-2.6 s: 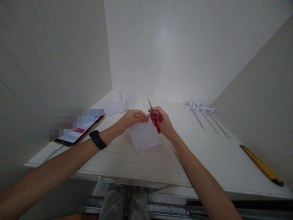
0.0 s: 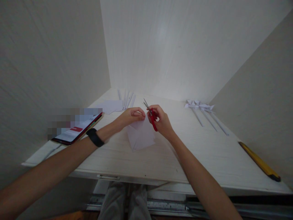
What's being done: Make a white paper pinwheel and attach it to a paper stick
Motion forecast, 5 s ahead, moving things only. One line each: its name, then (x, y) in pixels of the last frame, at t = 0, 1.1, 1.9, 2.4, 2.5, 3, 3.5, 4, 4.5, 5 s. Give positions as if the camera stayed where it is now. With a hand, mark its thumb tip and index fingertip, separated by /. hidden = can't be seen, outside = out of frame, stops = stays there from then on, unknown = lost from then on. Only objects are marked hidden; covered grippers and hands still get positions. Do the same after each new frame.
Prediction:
white paper square: (141, 132) (141, 129) (144, 132) (145, 133) (146, 133) (150, 135) (152, 130) (148, 127) (148, 128) (151, 131)
red-handled scissors: (151, 114) (156, 111) (154, 112) (155, 112) (155, 112) (155, 111) (154, 111) (159, 108) (155, 111) (156, 110)
right hand: (148, 117)/(149, 110) (148, 116)/(151, 107) (147, 117)/(149, 109) (147, 117)/(151, 108) (147, 116)/(150, 109) (147, 115)/(150, 109) (148, 115)/(150, 109) (151, 112)/(155, 107) (148, 116)/(150, 110) (149, 115)/(150, 110)

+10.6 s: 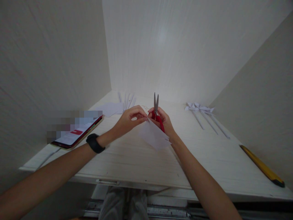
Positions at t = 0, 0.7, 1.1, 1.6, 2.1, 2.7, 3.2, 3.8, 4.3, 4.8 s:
white paper square: (154, 134) (155, 133) (154, 133) (155, 133) (149, 135) (146, 138) (147, 139) (146, 135) (140, 133) (142, 125)
left hand: (147, 119)/(147, 119) (150, 121)/(147, 119) (150, 121)/(148, 119) (149, 121)/(147, 120) (149, 122)/(147, 120) (149, 120)/(147, 119) (148, 120)/(147, 119) (148, 120)/(146, 119) (146, 116)/(144, 115) (144, 113)/(142, 113)

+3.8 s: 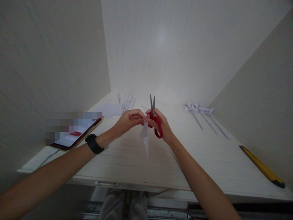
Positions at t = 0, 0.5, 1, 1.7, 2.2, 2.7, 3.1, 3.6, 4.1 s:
white paper square: (145, 136) (139, 134) (141, 126) (142, 127) (140, 129) (141, 131) (141, 131) (143, 131) (139, 131)
left hand: (148, 121)/(146, 120) (146, 117)/(143, 116) (143, 114)/(141, 114) (140, 113)/(141, 113) (141, 114)/(141, 113) (143, 114)/(142, 114) stops
right hand: (147, 119)/(147, 114) (148, 121)/(150, 117) (151, 119)/(151, 116) (151, 122)/(149, 118) stops

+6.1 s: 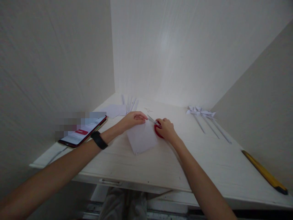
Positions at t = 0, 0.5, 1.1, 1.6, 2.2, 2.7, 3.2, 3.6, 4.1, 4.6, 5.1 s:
white paper square: (141, 136) (141, 135) (144, 137) (144, 136) (144, 137) (144, 126) (144, 122) (143, 120) (141, 131) (141, 135) (141, 134)
left hand: (147, 122)/(147, 120) (146, 124)/(146, 122) (147, 125)/(145, 121) (147, 124)/(145, 120) (149, 126)/(148, 124) (146, 116)/(143, 116) (145, 121)/(143, 121) (145, 120)/(143, 119) (141, 129)/(140, 126) (141, 135)/(139, 134) (141, 135)/(140, 131)
right hand: (158, 126)/(156, 122) (154, 120)/(152, 118) (146, 125)/(147, 123) (151, 121)/(151, 123) (150, 120)/(150, 122) (151, 121)/(153, 121) (154, 119)/(154, 119) (157, 117)/(155, 118) (155, 125)/(153, 126) (154, 129)/(153, 131) (152, 129)/(153, 127)

